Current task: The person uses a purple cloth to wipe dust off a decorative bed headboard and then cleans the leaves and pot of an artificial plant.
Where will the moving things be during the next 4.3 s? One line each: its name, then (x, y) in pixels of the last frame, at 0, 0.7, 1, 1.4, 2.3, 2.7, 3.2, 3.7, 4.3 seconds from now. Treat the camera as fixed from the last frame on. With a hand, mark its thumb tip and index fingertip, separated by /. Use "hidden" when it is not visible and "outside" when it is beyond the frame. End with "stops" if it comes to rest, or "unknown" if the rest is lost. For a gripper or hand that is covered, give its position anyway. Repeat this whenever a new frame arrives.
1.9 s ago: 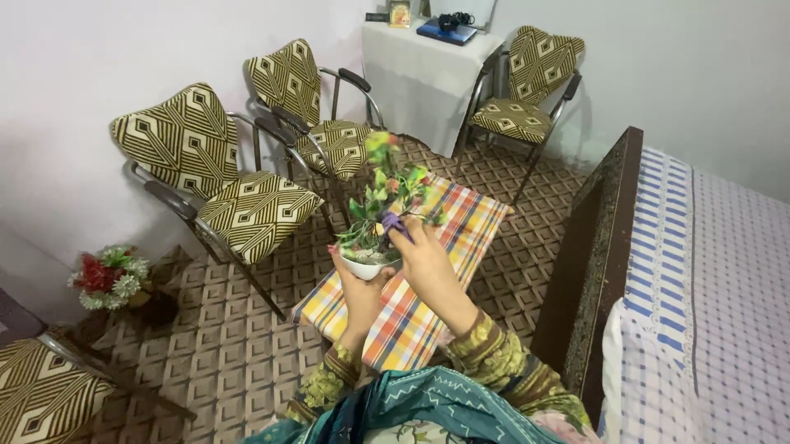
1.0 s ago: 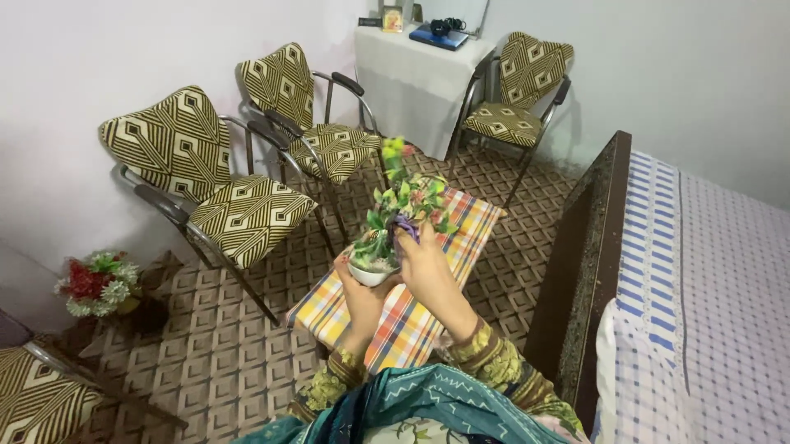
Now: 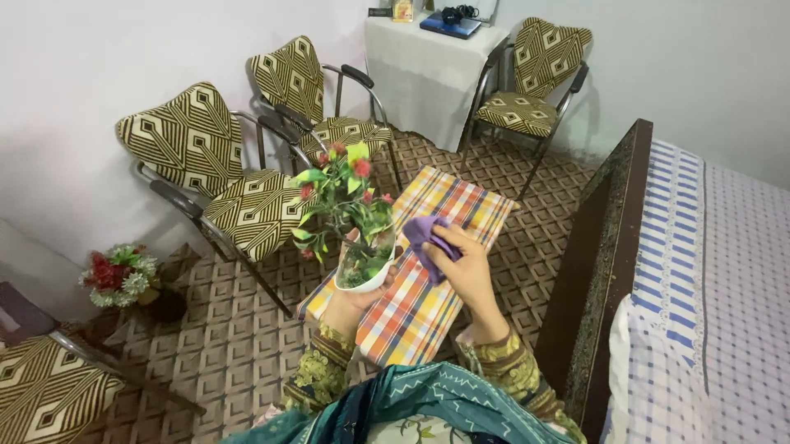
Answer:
artificial plant in white pot: (355, 231) (366, 232) (372, 234) (375, 228) (368, 244) (368, 248) (361, 249) (347, 243) (359, 245)
purple cloth: (427, 243) (407, 242) (417, 253) (382, 256) (404, 218) (407, 218) (405, 226) (413, 234) (392, 246)
left hand: (353, 230)/(390, 237) (351, 237)/(381, 237) (357, 237)/(387, 241) (346, 239)/(375, 234) (363, 242)/(402, 253) (367, 243)/(402, 256) (364, 245)/(398, 256) (359, 253)/(395, 259) (364, 254)/(385, 248)
right hand: (428, 247)/(432, 229) (412, 237)/(411, 216) (424, 259)/(424, 245) (383, 270)/(379, 249) (395, 226)/(396, 207) (398, 228)/(393, 209) (401, 234)/(402, 217) (415, 239)/(416, 224) (380, 256)/(386, 239)

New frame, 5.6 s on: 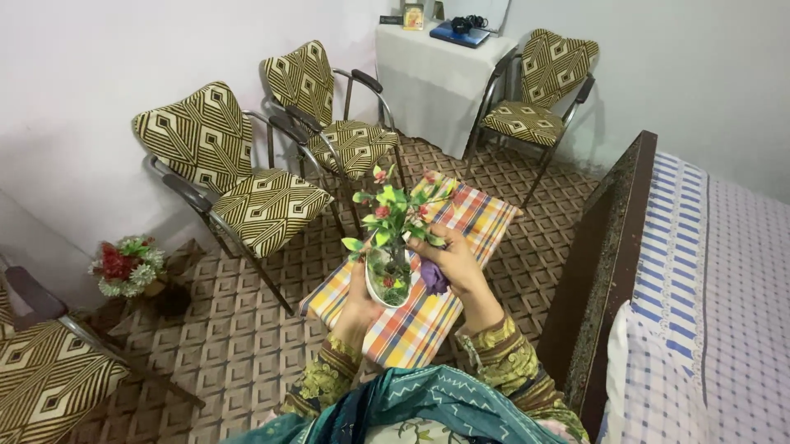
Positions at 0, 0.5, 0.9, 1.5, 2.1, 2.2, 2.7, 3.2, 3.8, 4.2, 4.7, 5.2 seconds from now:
artificial plant in white pot: (391, 243) (389, 239) (387, 239) (382, 241) (381, 242) (383, 243) (378, 245) (374, 244) (373, 244) (371, 243) (365, 241) (364, 241)
purple cloth: (432, 273) (427, 269) (433, 279) (417, 277) (486, 244) (469, 238) (456, 237) (467, 241) (421, 205) (420, 203) (444, 281) (404, 274)
left hand: (369, 246)/(391, 242) (366, 242)/(394, 240) (362, 243)/(391, 241) (358, 248)/(388, 247) (356, 243)/(384, 242) (359, 243)/(387, 243) (349, 248)/(387, 245) (346, 250)/(385, 247) (352, 246)/(384, 244) (352, 244)/(377, 239) (349, 249)/(384, 248) (344, 253)/(380, 250)
right hand: (413, 243)/(411, 238) (410, 239)/(403, 236) (412, 255)/(395, 237) (399, 242)/(401, 258) (477, 247)/(497, 224) (471, 238)/(489, 222) (449, 242)/(457, 221) (480, 239)/(472, 222) (396, 212)/(397, 199) (394, 214)/(396, 207) (455, 244)/(452, 250) (406, 262)/(406, 245)

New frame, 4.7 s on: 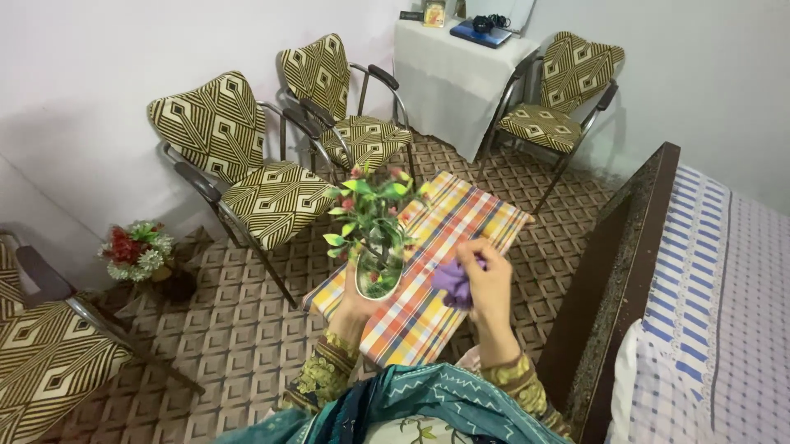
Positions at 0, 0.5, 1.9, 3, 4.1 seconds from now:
artificial plant in white pot: (377, 238) (375, 238) (374, 238) (393, 245) (382, 222)
purple cloth: (454, 281) (414, 272) (418, 278) (420, 272) (440, 268)
left hand: (360, 245)/(395, 246) (355, 249)/(390, 248) (353, 248)/(385, 244) (363, 245)/(384, 241) (352, 242)/(359, 234)
right hand: (467, 245)/(464, 250) (417, 261)/(417, 244) (399, 252)/(399, 245) (412, 240)/(413, 229) (454, 243)/(447, 233)

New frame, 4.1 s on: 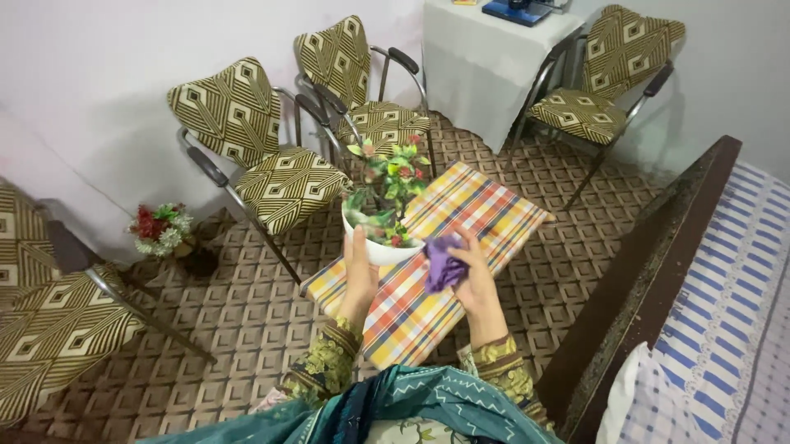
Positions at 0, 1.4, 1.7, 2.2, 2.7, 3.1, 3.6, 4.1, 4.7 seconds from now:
artificial plant in white pot: (389, 211) (416, 204) (415, 204) (411, 195) (436, 210) (430, 212) (446, 214) (454, 220) (451, 221)
purple cloth: (444, 263) (458, 245) (450, 246) (470, 254) (443, 269) (448, 269) (461, 274) (462, 283) (461, 283)
left hand: (357, 230)/(366, 222) (388, 221)/(387, 209) (382, 220)/(397, 202) (391, 221)/(389, 211) (430, 248)/(403, 213) (409, 245)/(392, 210) (452, 255)/(461, 232) (446, 231)/(454, 221) (448, 227)/(450, 222)
right hand: (459, 238)/(454, 226) (464, 239)/(468, 230) (449, 236)/(457, 227) (477, 251)/(484, 234) (471, 240)/(452, 230) (456, 246)/(464, 226) (474, 253)/(491, 230) (475, 259)/(479, 239) (474, 257)/(478, 241)

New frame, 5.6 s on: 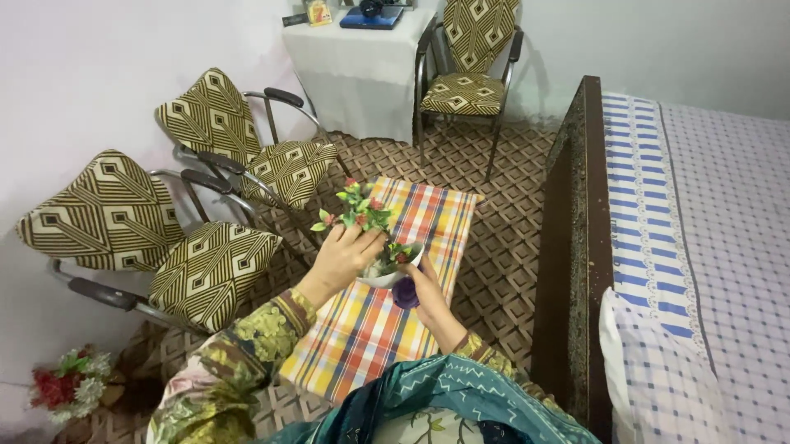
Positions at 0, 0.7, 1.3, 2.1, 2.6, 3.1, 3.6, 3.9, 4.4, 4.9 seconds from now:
artificial plant in white pot: (377, 241) (380, 228) (378, 234) (387, 236) (393, 237) stops
purple cloth: (405, 292) (405, 288) (406, 291) (412, 287) (415, 286) (417, 288) stops
left hand: (368, 253)/(381, 236) (394, 234)/(393, 235) (380, 249)/(384, 238) (332, 260)/(337, 257) (360, 256)/(358, 231) (356, 239)/(355, 211) (373, 238)/(384, 216) (362, 225)/(375, 215) (343, 235)/(358, 209) (356, 220)/(355, 212)
right hand: (406, 265)/(405, 250) (411, 258)/(413, 247) (410, 262)/(407, 248) (418, 263)/(414, 252) (418, 263)/(412, 247) (420, 263)/(415, 247) (423, 261)/(417, 250) (422, 263)/(417, 251) (424, 266)/(423, 262) (425, 265)/(422, 264)

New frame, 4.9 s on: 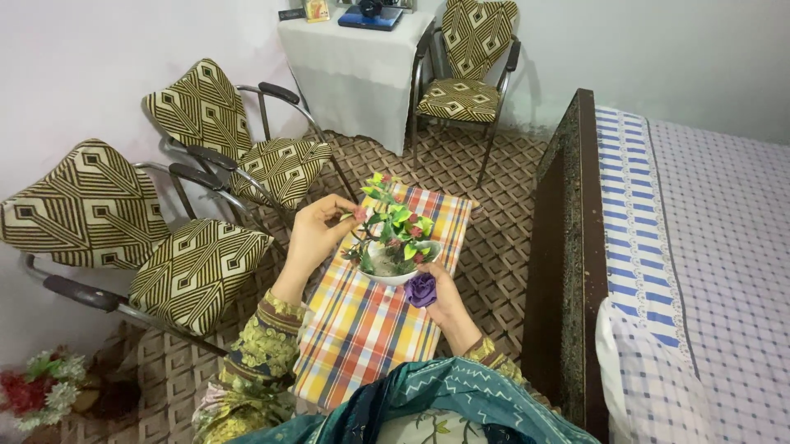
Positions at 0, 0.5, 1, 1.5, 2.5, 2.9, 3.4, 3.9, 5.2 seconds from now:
left hand: (359, 218)/(358, 210) (368, 245)/(358, 229) (367, 244)/(356, 226) (354, 256)/(370, 239) (377, 245)/(367, 243) (380, 252)/(363, 246) (330, 249)/(329, 238) (372, 247)/(363, 238) (377, 240)/(370, 233)

